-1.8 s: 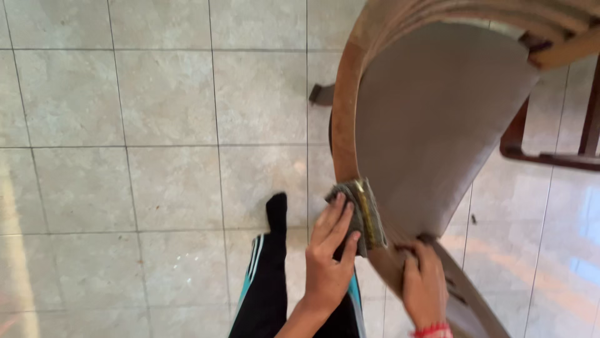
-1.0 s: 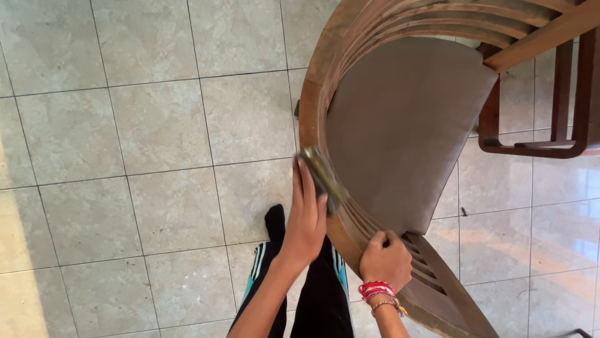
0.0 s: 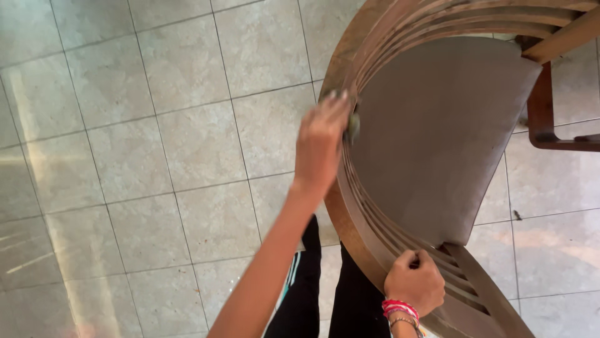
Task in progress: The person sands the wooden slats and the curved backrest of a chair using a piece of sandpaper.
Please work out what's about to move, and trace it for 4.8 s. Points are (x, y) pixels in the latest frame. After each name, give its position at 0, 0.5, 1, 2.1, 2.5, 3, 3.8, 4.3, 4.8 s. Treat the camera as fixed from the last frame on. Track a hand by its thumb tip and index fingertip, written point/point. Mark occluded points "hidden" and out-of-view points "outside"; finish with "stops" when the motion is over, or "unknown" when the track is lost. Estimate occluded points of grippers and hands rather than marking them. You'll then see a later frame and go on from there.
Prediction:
folded gray sandpaper: (345, 117) (334, 200) (344, 57) (325, 146) (334, 183) (349, 39) (321, 201) (320, 125) (331, 109)
left hand: (337, 128)/(347, 99) (336, 208)/(327, 194) (338, 56)/(337, 42) (326, 158)/(318, 145) (335, 195)/(329, 183) (347, 55)/(345, 40) (309, 196)/(315, 191) (299, 128)/(304, 123) (311, 103)/(323, 111)
right hand: (415, 254)/(410, 257) (414, 256)/(411, 257) (414, 253)/(413, 254) (415, 255)/(410, 259) (413, 256)/(409, 259) (413, 256)/(408, 260) (326, 199)/(330, 183) (301, 186)/(304, 148) (335, 122)/(349, 113)

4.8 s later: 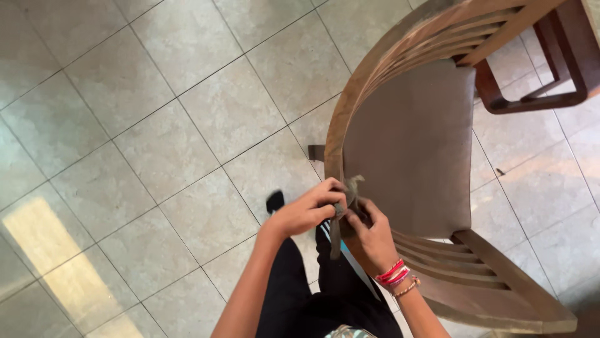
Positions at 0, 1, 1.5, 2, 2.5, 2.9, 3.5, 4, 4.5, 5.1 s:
folded gray sandpaper: (344, 205) (341, 161) (337, 176) (337, 194) (334, 173) (344, 209) (339, 173) (346, 126) (364, 71) (346, 113)
left hand: (332, 213)/(341, 212) (331, 172)/(353, 165) (363, 104)/(376, 86) (337, 207)/(322, 187) (343, 180)/(331, 152) (353, 202)/(342, 173) (344, 169)/(334, 138) (348, 120)/(354, 81) (381, 56)/(403, 17) (356, 107)/(361, 65)
right hand: (350, 211)/(356, 197) (324, 199)/(351, 177) (300, 189)/(323, 165) (335, 212)/(359, 190) (340, 219)/(348, 190) (376, 256)/(377, 238) (350, 233)/(358, 221) (323, 226)/(331, 200) (321, 188)/(318, 155) (317, 190)/(318, 170)

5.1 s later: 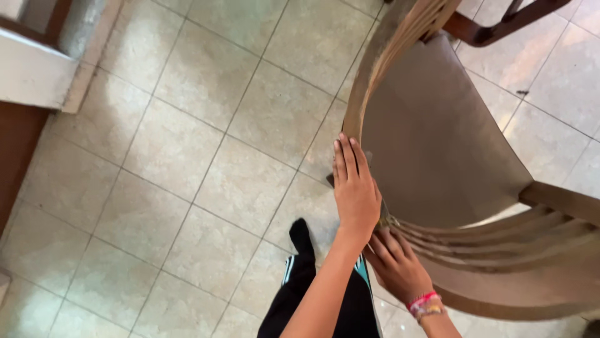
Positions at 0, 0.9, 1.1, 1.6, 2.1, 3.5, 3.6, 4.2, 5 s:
folded gray sandpaper: (364, 188) (374, 194) (362, 102) (364, 188) (361, 77) (360, 82) (356, 92) outside (388, 15)
left hand: (368, 172)/(350, 138) (368, 170)/(363, 126) (368, 89)/(382, 43) (374, 188)/(368, 148) (377, 60)/(369, 21) (367, 120)/(366, 71) (365, 126)/(362, 81) (411, 9)/outside (388, 42)/outside
right hand: (376, 256)/(366, 239) (377, 253)/(367, 233) (375, 256)/(367, 240) (373, 252)/(365, 239) (374, 254)/(368, 240) (368, 258)/(366, 240) (370, 261)/(365, 244) (335, 106)/(366, 74) (342, 110)/(351, 90)

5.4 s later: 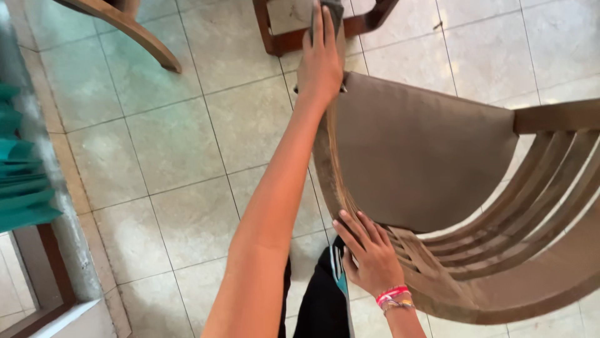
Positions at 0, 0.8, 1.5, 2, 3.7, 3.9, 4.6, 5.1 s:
folded gray sandpaper: (325, 28) (323, 53) (321, 130) hidden hidden (327, 58) (330, 112) (302, 33)
left hand: (327, 58)/(322, 9) (329, 79)/(323, 33) (340, 160)/(324, 117) (336, 36)/(333, 29) (345, 25)/(337, 35) (341, 42)/(334, 52) (338, 106)/(334, 104) (320, 67)/(328, 66)
right hand: (350, 249)/(336, 222) (351, 249)/(338, 221) (352, 249)/(339, 221) (352, 248)/(337, 221) (333, 237)/(332, 218) (305, 151)/(332, 131) unknown

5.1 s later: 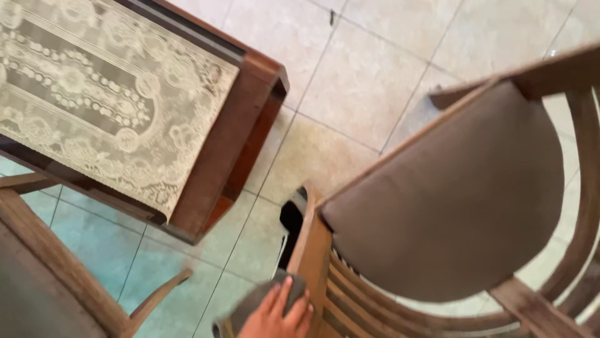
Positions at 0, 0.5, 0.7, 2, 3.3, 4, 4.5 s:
folded gray sandpaper: (262, 302) (303, 226) (301, 263) (319, 261) (323, 245) (310, 241) (322, 271)
left hand: (309, 318)/(313, 299) (335, 249)/(329, 222) (327, 308)/(327, 276) (338, 295)/(318, 291) (327, 279)/(342, 251) (318, 271)/(330, 242) (330, 279)/(342, 249)

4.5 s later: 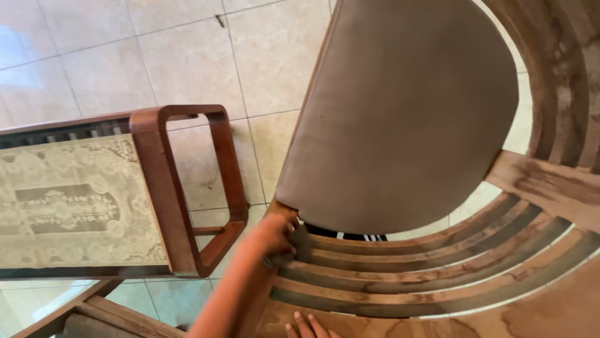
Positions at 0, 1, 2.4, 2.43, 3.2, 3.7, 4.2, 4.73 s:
folded gray sandpaper: (281, 249) (292, 256) (282, 265) (287, 266) (293, 234) (311, 229) (288, 224) (251, 229)
left hand: (290, 252)/(296, 219) (285, 263)/(306, 231) (278, 288)/(295, 236) (279, 292)/(299, 240) (304, 227)/(305, 213) (296, 232)/(318, 202) (288, 208)/(298, 194) (246, 239)/(251, 232)

